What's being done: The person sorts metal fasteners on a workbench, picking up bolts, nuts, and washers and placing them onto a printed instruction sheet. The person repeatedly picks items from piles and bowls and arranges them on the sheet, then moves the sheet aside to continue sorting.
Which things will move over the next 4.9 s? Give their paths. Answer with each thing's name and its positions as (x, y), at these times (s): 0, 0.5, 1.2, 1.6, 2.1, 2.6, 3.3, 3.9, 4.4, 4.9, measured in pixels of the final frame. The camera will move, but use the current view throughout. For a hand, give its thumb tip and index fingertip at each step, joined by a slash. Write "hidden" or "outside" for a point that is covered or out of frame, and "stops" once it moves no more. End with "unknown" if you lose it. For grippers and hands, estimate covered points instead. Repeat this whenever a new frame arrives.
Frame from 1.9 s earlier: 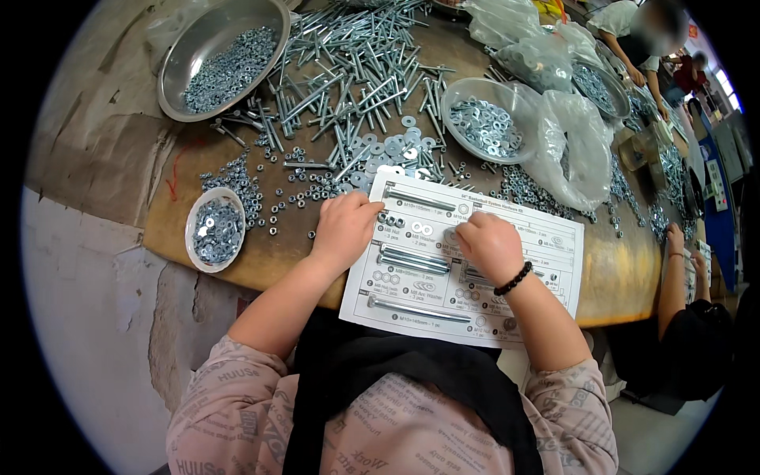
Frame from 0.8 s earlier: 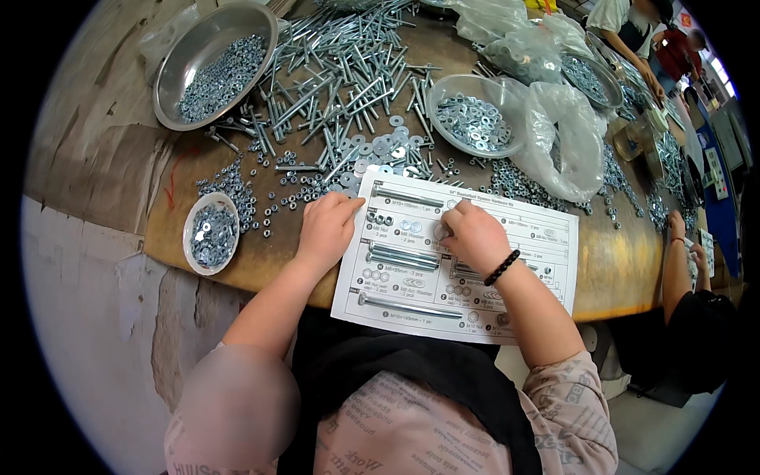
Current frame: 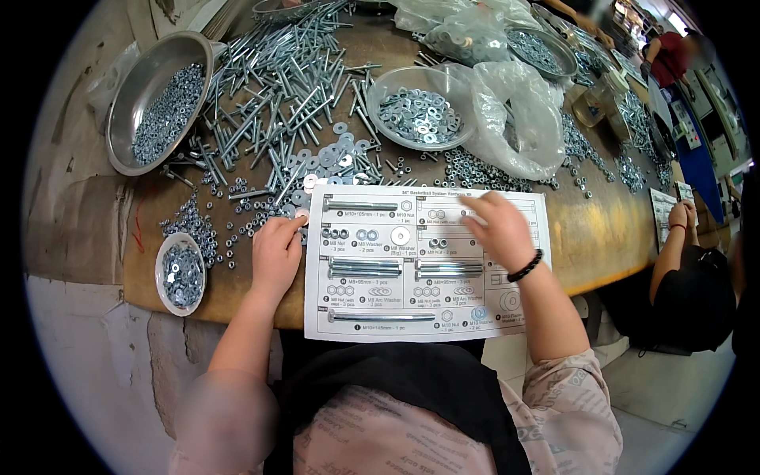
large hex nut: hidden hidden hidden hidden hidden (563, 171) (408, 200) stops
large hex nut: hidden hidden hidden hidden hidden hidden hidden (432, 202) (450, 313) (452, 308)
left hand: (296, 236)/(302, 222) (367, 240)/(373, 221) (384, 243)/(390, 219) (321, 240)/(322, 222) (323, 246)/(324, 230) (335, 251)/(337, 235) (327, 254)/(329, 239) (362, 248)/(366, 231) (402, 239)/(406, 227) (384, 246)/(393, 227)
right hand: (465, 219)/(463, 199) (561, 209)/(563, 200) (547, 192)/(554, 178) (549, 168)/(552, 156) (544, 169)/(544, 155) (564, 173)/(568, 165) (414, 206)/(409, 196) (429, 211)/(436, 202) (454, 316)/(451, 307) (458, 316)/(456, 303)

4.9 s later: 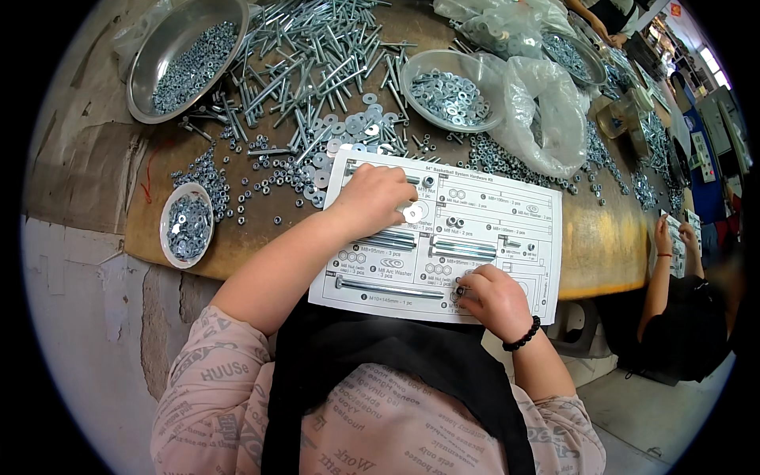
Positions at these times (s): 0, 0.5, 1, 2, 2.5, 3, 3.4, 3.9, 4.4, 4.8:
large flat washer: (412, 213) (415, 193) (268, 249) hidden hidden hidden hidden hidden hidden hidden
large flat washer: hidden hidden hidden (374, 115) (358, 121) (422, 208) stops
left hand: (401, 218)/(411, 201) (412, 206)/(415, 192) (264, 248)/(270, 235) (254, 253)/(258, 246) (280, 300)/(282, 294) (276, 325)/(285, 322) (285, 292)/(298, 282) (303, 248)/(311, 236) (335, 163)/(341, 143) (330, 165)/(340, 145)
right hand: (465, 299)/(465, 285) (465, 299)/(466, 285) (469, 293)/(469, 278) (382, 124)/(380, 116) (367, 126)/(373, 118) (428, 208)/(429, 197) (430, 221)/(429, 203) (493, 216)/(498, 200) (552, 284)/(556, 272) (551, 292)/(555, 279)

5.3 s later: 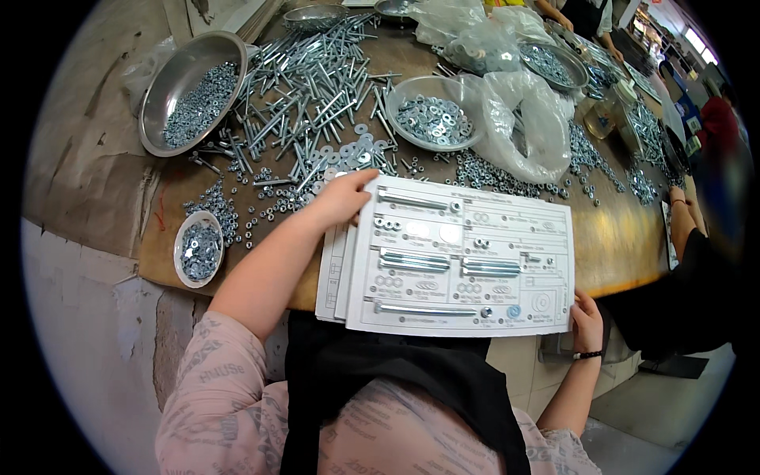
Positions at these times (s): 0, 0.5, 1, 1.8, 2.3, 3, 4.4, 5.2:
printed instruction sheet with fasteners: (467, 259) (537, 273) (577, 277) (600, 267) (611, 267) (607, 261) stops
large flat washer: hidden hidden hidden hidden hidden (335, 160) (429, 230) (427, 229)
left hand: (368, 196)/(378, 173) (459, 212)/(462, 187) (515, 237)/(519, 205) (447, 326)/(476, 292) (462, 320)/(485, 287) (336, 166)/(332, 158) (425, 244)/(432, 219) (312, 171)/(297, 167)
right hand: (571, 306)/(572, 288) (618, 318)/(611, 310) (598, 315)/(595, 302) (624, 300)/(619, 290) (647, 307)/(643, 301) (455, 253)/(457, 221) (450, 254)/(454, 221) (460, 240)/(460, 214)

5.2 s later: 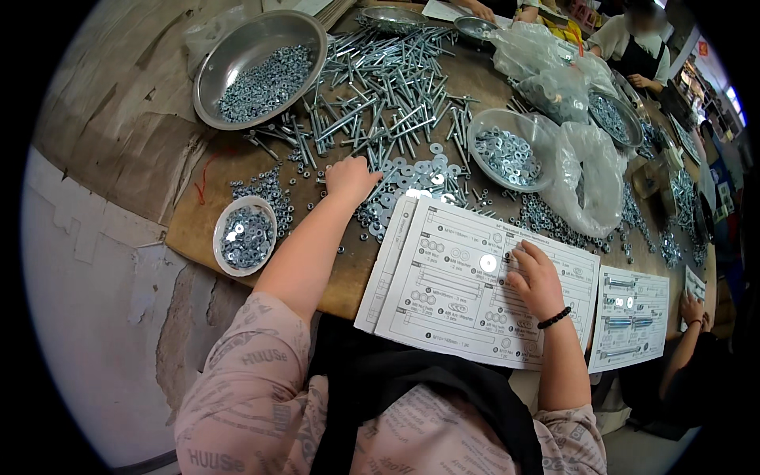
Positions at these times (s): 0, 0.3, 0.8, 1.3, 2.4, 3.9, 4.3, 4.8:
bunch of long bolts: hidden (371, 187) (340, 154) (468, 253) (452, 285) stops
left hand: (377, 178)/(361, 170) (370, 182)/(361, 178) (355, 152)/(348, 153) (442, 264)/(454, 249) (427, 292)/(434, 271) (421, 286)/(427, 265) (345, 192)/(350, 190) (364, 174)/(359, 166)
right hand: (511, 276)/(516, 252) (512, 267)/(517, 246) (473, 261)/(467, 246) (495, 273)/(492, 255) (469, 303)/(475, 287) (473, 304)/(480, 286) (490, 299)/(496, 280) (495, 296)/(501, 281)

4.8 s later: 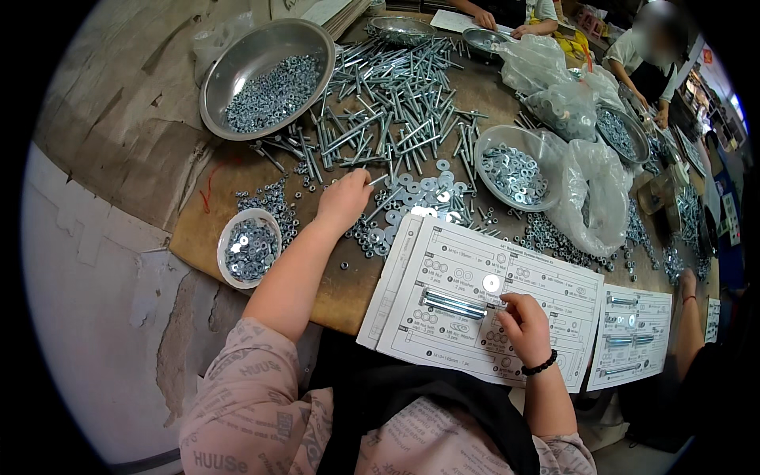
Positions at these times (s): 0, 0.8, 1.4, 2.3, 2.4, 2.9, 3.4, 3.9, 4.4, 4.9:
bunch of long bolts: (374, 182) (399, 140) (517, 289) (523, 319) stops
left hand: (369, 190)/(364, 181) (394, 154)/(388, 146) (496, 295)/(494, 288) (498, 323)/(506, 309) (498, 324)/(508, 309) (498, 327)/(505, 312) (445, 271)/(452, 259) (419, 289)/(427, 283) (426, 308)/(438, 291) (428, 298)/(433, 277)
right hand: (497, 315)/(504, 300) (494, 312)/(500, 297) (544, 303)/(541, 299) (537, 330)/(546, 320) (531, 332)/(542, 318) (530, 334)/(538, 320) (535, 338)/(542, 318) (539, 335)/(547, 316) (543, 329)/(550, 313) (550, 248)/(547, 240)

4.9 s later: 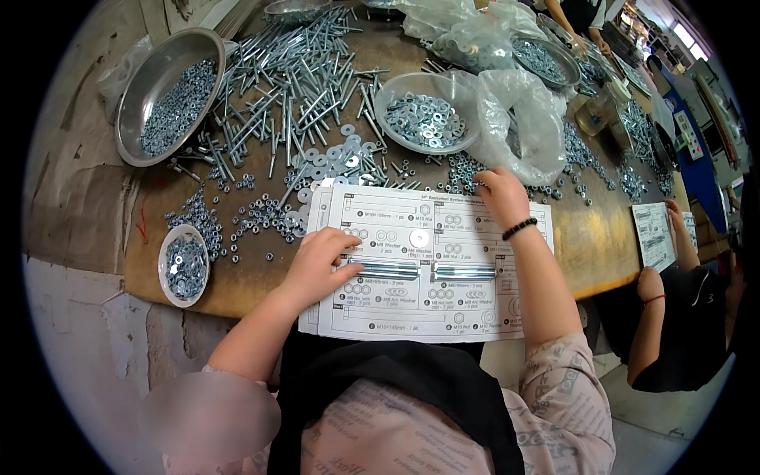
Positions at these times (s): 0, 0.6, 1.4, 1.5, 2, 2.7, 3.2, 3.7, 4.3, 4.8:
small cap nut: (479, 180) (483, 184) (529, 263) (529, 263) (529, 263) (529, 263) (529, 263) (529, 263) hidden hidden
short bolt: hidden hidden hidden hidden hidden (440, 160) (445, 173) (490, 215) (512, 259) hidden
left hand: (357, 270)/(357, 247) (339, 255)/(338, 239) (333, 253)/(334, 239) (335, 253)/(335, 240) (339, 257)/(340, 245) (341, 257)/(341, 246) (338, 256)/(340, 244) (337, 256)/(339, 245) (336, 254)/(337, 242) (274, 230)/(249, 203)
right hand: (483, 188)/(478, 181) (480, 188)/(481, 183) (527, 245)/(529, 238) (512, 222)/(512, 214) (439, 169)/(445, 166) (439, 167)/(443, 164) (450, 178)/(454, 173) (486, 223)/(488, 218) (515, 266)/(517, 258) (458, 243)/(458, 235)

